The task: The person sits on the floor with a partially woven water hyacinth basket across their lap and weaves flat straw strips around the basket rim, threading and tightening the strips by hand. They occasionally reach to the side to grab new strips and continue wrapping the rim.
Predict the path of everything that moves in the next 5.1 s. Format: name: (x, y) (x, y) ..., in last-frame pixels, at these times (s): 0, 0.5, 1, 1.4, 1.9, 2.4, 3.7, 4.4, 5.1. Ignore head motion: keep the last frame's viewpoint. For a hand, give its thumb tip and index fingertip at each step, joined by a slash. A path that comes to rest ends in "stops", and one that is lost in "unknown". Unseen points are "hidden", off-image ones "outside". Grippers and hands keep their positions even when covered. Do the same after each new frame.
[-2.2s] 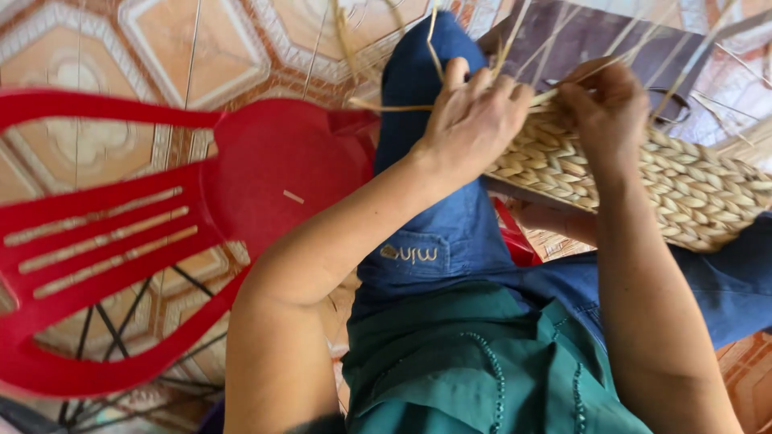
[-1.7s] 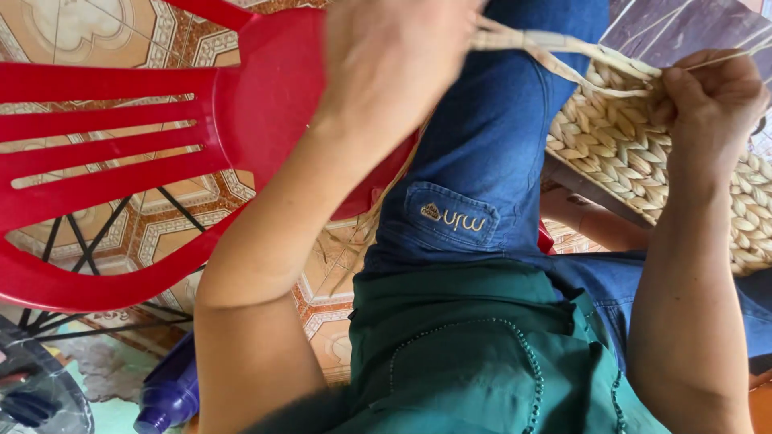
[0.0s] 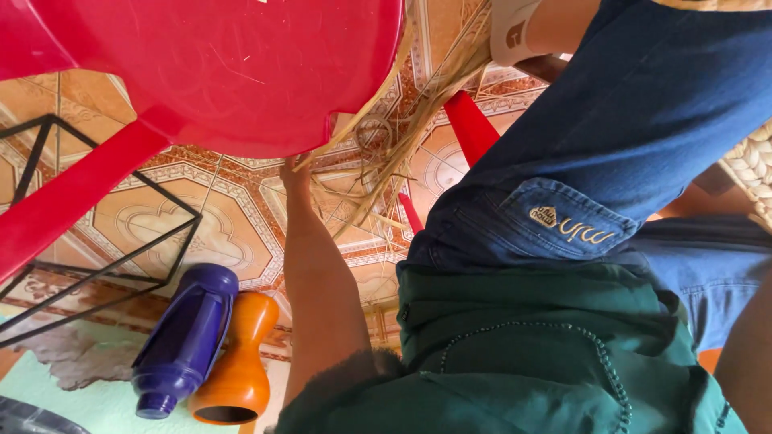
woven water hyacinth basket panel on frame: hidden hidden hidden outside (763, 137) outside outside outside outside
bunch of dried straw strips: (416, 127) (408, 123) (448, 95) (424, 124) (303, 299) (177, 52) (340, 137) stops
left hand: (307, 151)/(298, 146) (351, 145)/(349, 147) (438, 127)/(415, 111) (415, 173)/(403, 166) (352, 354)/(358, 315) (190, 85)/(155, 78) (95, 153)/(106, 75) (624, 423)/(651, 382) unknown

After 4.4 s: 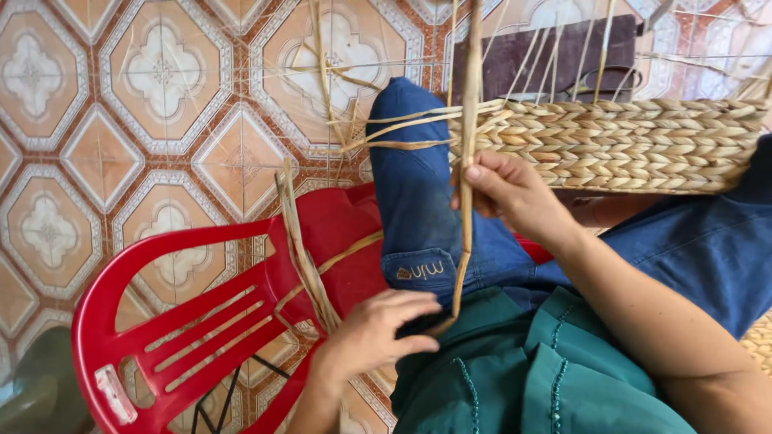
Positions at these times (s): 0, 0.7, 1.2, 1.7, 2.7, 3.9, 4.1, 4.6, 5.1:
woven water hyacinth basket panel on frame: (609, 147) (612, 142) (610, 124) (602, 120) (608, 108) (606, 116) (603, 124) (602, 125) (602, 118)
long flat straw strip: (468, 169) (351, 11) (357, 158) (329, 158) (411, 94) (368, 148) (348, 165) (356, 146) (384, 27)
left hand: (432, 336)/(435, 305) (369, 18)/(358, 2) (488, 102)/(483, 99) (486, 114)/(485, 105) (437, 59)/(424, 51) (478, 60)/(491, 65) (464, 102)/(462, 90) (454, 115)/(460, 114) (462, 80)/(445, 80)
right hand: (470, 170)/(451, 184) (540, 119)/(532, 111) (517, 104)/(522, 103) (510, 120)/(517, 117) (480, 100)/(482, 104) (483, 99)/(482, 100) (484, 100)/(482, 106) (491, 87)/(486, 87) (468, 97)/(474, 100)

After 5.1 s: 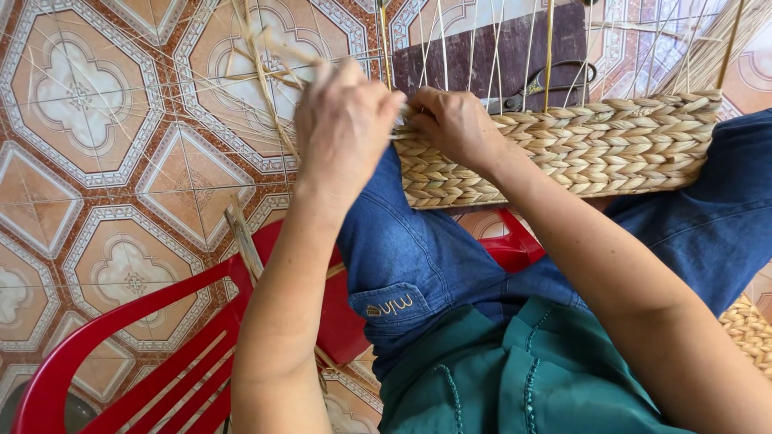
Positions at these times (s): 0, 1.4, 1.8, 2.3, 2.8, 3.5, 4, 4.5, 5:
woven water hyacinth basket panel on frame: (555, 151) (552, 159) (549, 158) (552, 159) (544, 162) (541, 163) (541, 160) (543, 165) (522, 151)
long flat straw strip: (296, 54) (401, 145) (391, 140) (290, 94) (346, 122) (371, 246) (369, 203) (384, 212) (383, 174)
left hand: (399, 102)/(381, 102) (397, 140)/(385, 140) (383, 149)/(374, 118) (386, 150)/(384, 128) (338, 127)/(329, 120) (376, 141)/(372, 139) (364, 126)/(371, 97) (370, 125)/(363, 104) (343, 121)/(353, 123)
right hand: (412, 111)/(420, 111) (414, 109)/(415, 106) (408, 113)/(411, 111) (416, 113)/(403, 103) (396, 140)/(391, 133) (395, 124)/(400, 105) (387, 121)/(392, 119) (392, 136)/(388, 132) (658, 28)/(683, 2)

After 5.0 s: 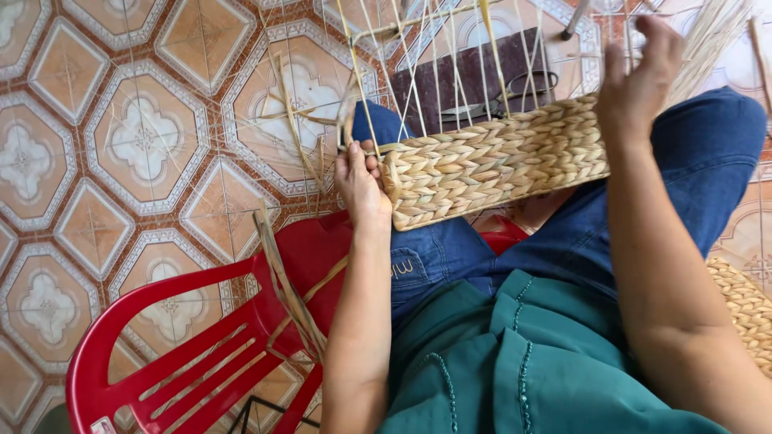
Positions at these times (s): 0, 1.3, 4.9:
woven water hyacinth basket panel on frame: (507, 159) (533, 248) (482, 195)
long flat straw strip: (388, 187) (413, 292) hidden
left hand: (353, 144)/(361, 145) (318, 231)/(338, 230) (361, 242)/(371, 233)
right hand: (606, 52)/(621, 30) (681, 167)/(668, 161) unknown

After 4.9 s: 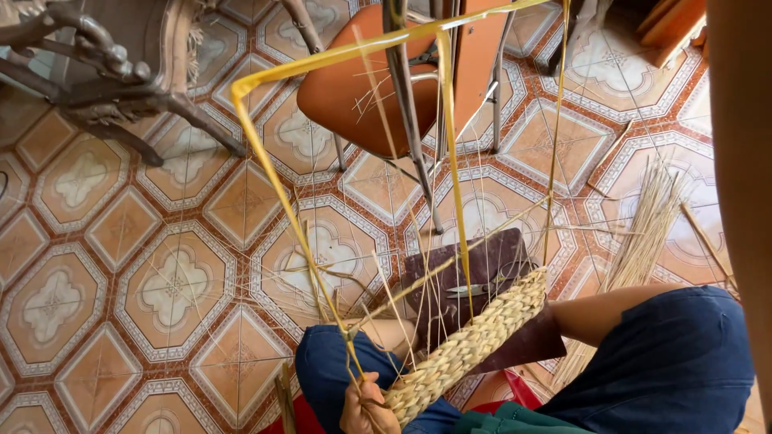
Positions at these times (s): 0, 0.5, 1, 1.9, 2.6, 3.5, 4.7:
woven water hyacinth basket panel on frame: (468, 344) (464, 343) (463, 343) (506, 338) (512, 327) (505, 324) (520, 313)
long flat straw strip: hidden hidden hidden (385, 413) (376, 417) (376, 417) (280, 374)
left hand: (362, 383)/(371, 375) (363, 375)/(373, 368) (364, 355)/(373, 354) (355, 310)/(366, 314) (364, 334)/(365, 327) (336, 359)/(328, 356) (367, 329)/(370, 336)

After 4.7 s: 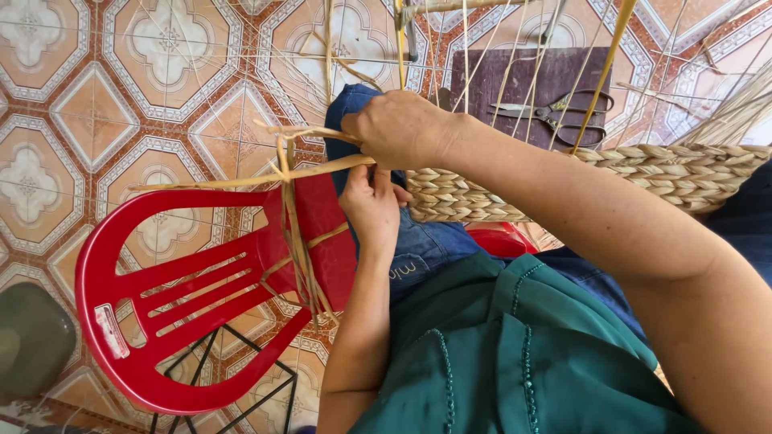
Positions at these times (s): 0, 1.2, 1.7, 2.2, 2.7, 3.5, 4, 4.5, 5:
long flat straw strip: (271, 178) (415, 51) (494, 263) (497, 255) (490, 243) (487, 245) (493, 243) (494, 244) (492, 89)
left hand: (385, 154)/(386, 164) (402, 139)/(401, 136) (402, 155)/(411, 132) (404, 147)/(417, 130) (410, 139)/(410, 130) (427, 129)/(421, 120) (434, 131)/(439, 121) (421, 120)/(415, 112) (441, 135)/(438, 128)
right hand: (371, 154)/(366, 131) (417, 135)/(409, 102) (472, 239)/(452, 223) (432, 170)/(426, 145) (429, 130)/(432, 128) (465, 96)/(461, 42) (457, 145)/(478, 131) (495, 200)/(460, 183) (481, 157)/(485, 135)

